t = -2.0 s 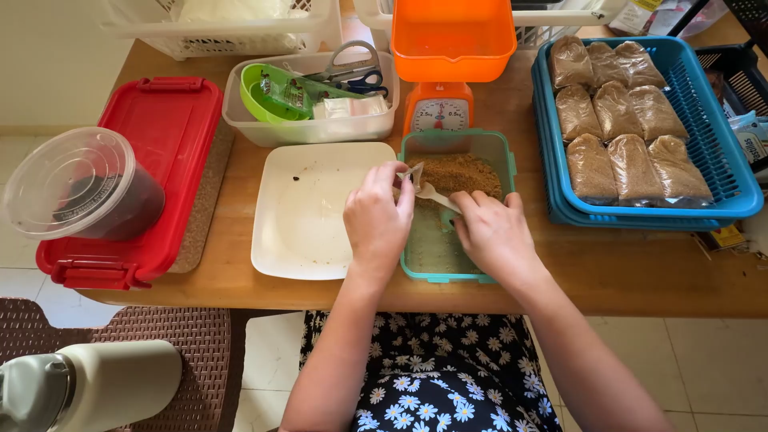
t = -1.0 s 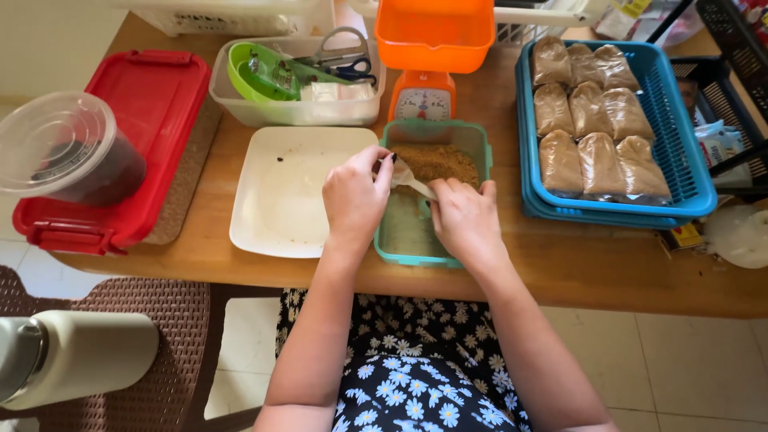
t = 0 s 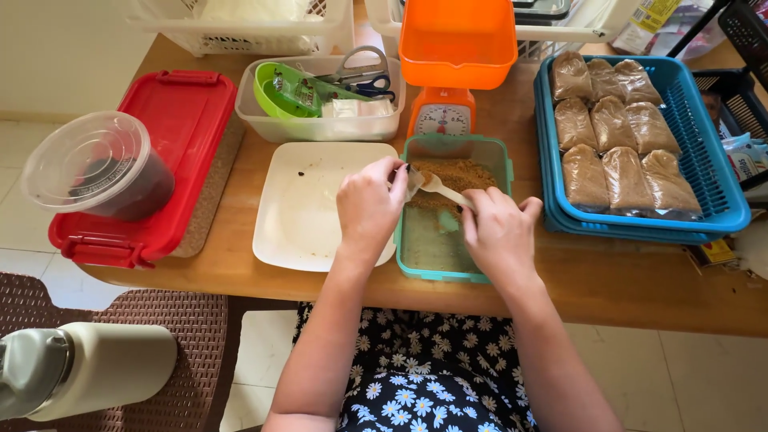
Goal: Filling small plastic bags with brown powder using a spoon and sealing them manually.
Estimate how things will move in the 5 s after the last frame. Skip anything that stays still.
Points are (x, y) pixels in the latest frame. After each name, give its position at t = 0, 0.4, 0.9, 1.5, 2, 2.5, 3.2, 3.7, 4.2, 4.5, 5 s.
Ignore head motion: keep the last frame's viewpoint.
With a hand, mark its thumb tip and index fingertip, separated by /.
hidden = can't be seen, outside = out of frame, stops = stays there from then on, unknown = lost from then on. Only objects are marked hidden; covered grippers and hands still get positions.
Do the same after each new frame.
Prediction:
white plastic spoon: (456, 197) (483, 192) (462, 197) (427, 175) (502, 211) (461, 215) (444, 200) (446, 198) (477, 195) (471, 198) (449, 187)
left hand: (403, 169)/(403, 169) (410, 168)/(410, 168) (413, 169)/(413, 170) (393, 159)/(391, 159) (416, 169)/(409, 169) (409, 168)/(402, 171) (406, 165)/(399, 167) (403, 161)/(399, 162) (410, 163)/(405, 165) (413, 164)/(409, 169) (415, 167)/(412, 170)
right hand: (464, 210)/(464, 199) (502, 213)/(498, 198) (482, 213)/(477, 198) (454, 184)/(444, 180) (517, 224)/(515, 210) (477, 231)/(475, 219) (460, 214)/(461, 208) (458, 209)/(458, 201) (497, 218)/(492, 203) (496, 219)/(489, 204) (466, 200)/(462, 192)

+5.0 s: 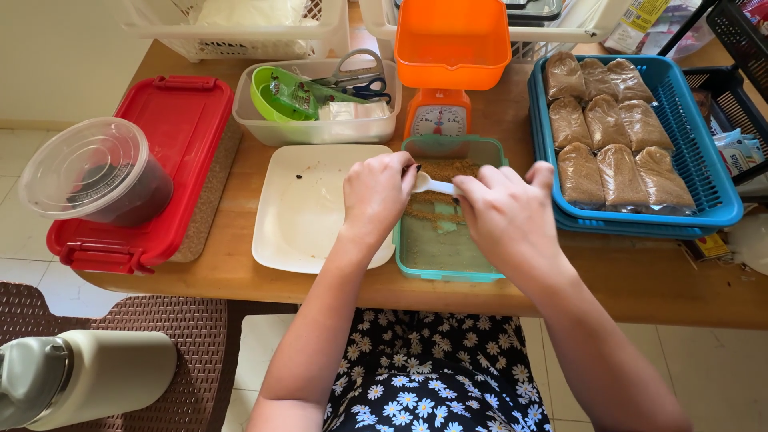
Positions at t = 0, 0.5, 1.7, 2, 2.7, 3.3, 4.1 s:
white plastic spoon: (446, 187) (415, 167) (454, 197) (442, 204) (482, 207) (475, 192) (416, 174)
long clear plastic bag with brown powder: (416, 182) (399, 176) (415, 178) (414, 177) (416, 177) (417, 182) (404, 175)
left hand: (412, 168)/(410, 171) (390, 154)/(387, 156) (404, 162)/(402, 164) (403, 160)/(402, 163) (403, 163)/(403, 165) (409, 165)/(406, 167) (398, 155)/(394, 157)
right hand: (464, 200)/(460, 192) (441, 162)/(431, 167) (468, 211)/(465, 202) (456, 216)/(454, 207) (501, 230)/(494, 214) (500, 214)/(490, 199) (447, 173)/(435, 178)

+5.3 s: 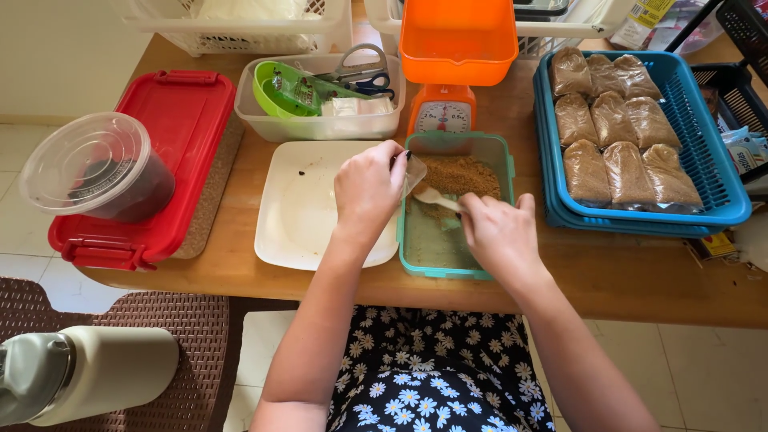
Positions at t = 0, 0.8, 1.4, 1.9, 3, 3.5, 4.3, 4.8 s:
white plastic spoon: (451, 205) (456, 193) (474, 189) (441, 185) (486, 219) stops
long clear plastic bag with brown powder: (414, 173) (416, 175) (419, 180) (415, 181) (390, 126) (418, 60) outside (494, 35)
left hand: (402, 155)/(400, 158) (408, 158)/(404, 161) (413, 160)/(409, 165) (413, 161)/(412, 164) (386, 81)/(388, 96) outside outside outside
right hand: (465, 215)/(466, 211) (470, 208)/(469, 195) (501, 212)/(494, 197) (465, 192)/(455, 189) (507, 227)/(504, 214) (487, 231)/(496, 204) (479, 233)/(484, 216) (483, 235)/(498, 212)

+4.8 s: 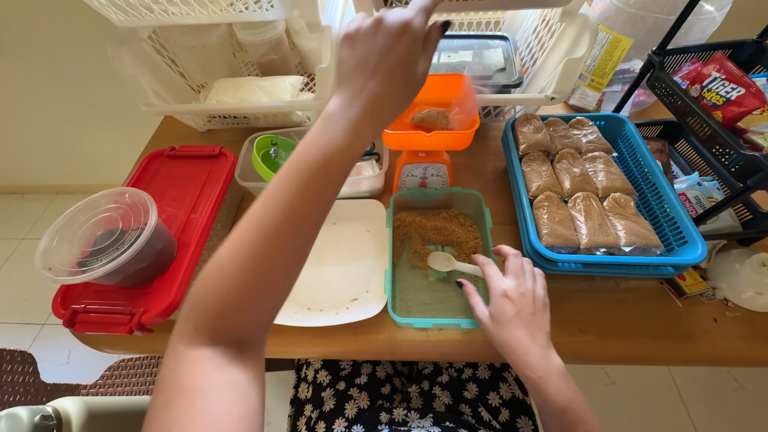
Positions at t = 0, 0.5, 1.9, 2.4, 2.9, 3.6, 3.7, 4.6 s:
white plastic spoon: (467, 268) (467, 266) (433, 245) (436, 243) (438, 241) (436, 242) (440, 249) (486, 257)
long clear plastic bag with brown powder: (457, 108) (475, 110) stops
left hand: (437, 25)/(435, 1) (389, 254)/(390, 220) (391, 253)/(393, 227) stops
right hand: (466, 282)/(478, 260) (489, 278)/(487, 269) (446, 257)/(440, 247) (455, 256)/(446, 245) (455, 253)/(448, 243) (449, 257)/(443, 240) (458, 266)/(451, 247) (507, 280)/(504, 265)

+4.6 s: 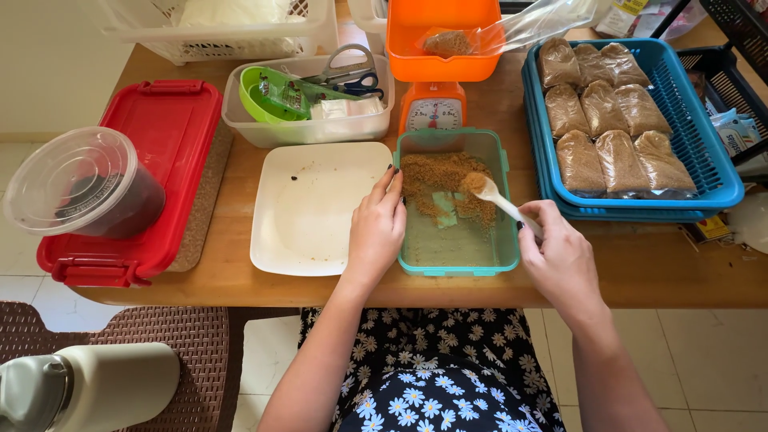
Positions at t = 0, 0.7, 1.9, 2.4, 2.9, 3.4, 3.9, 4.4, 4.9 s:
white plastic spoon: (505, 205) (511, 203) (612, 1) outside outside (490, 224) (444, 209) (438, 187) (471, 190)
long clear plastic bag with brown powder: (504, 32) (504, 32) (522, 24) (500, 17) (478, 11) (482, 30) stops
left hand: (399, 204)/(401, 176) (416, 182)/(405, 149) outside unknown
right hand: (527, 230)/(523, 213) (533, 232)/(527, 214) (644, 6)/(639, 7) unknown

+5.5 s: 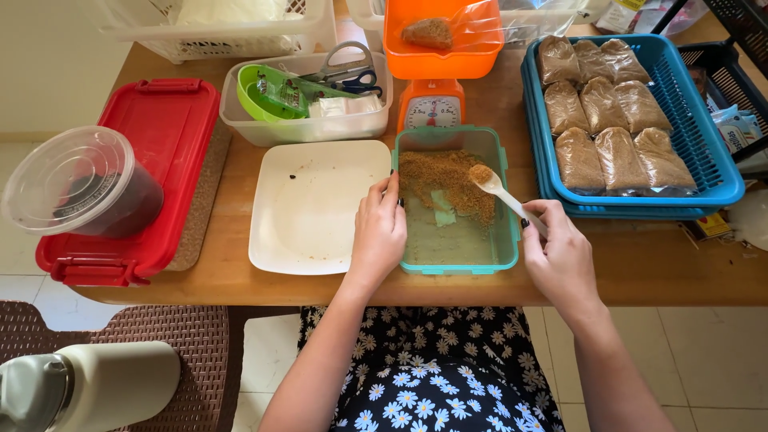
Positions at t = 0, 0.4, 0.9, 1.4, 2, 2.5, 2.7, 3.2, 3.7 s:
white plastic spoon: (510, 200) (513, 197) (558, 159) (623, 61) (565, 11) (578, 55) (582, 68) (596, 118) (484, 210)
long clear plastic bag with brown powder: (478, 28) (478, 28) (546, 21) (531, 26) (520, 17) (506, 24) (502, 26) (485, 35) (485, 35)
left hand: (396, 207)/(396, 175) (424, 174)/(413, 132) (569, 7)/outside outside/(547, 0) outside unknown
right hand: (532, 228)/(528, 209) (536, 224)/(532, 205) (589, 190)/(582, 171) (665, 87)/(657, 68) (591, 19)/(594, 9) unknown

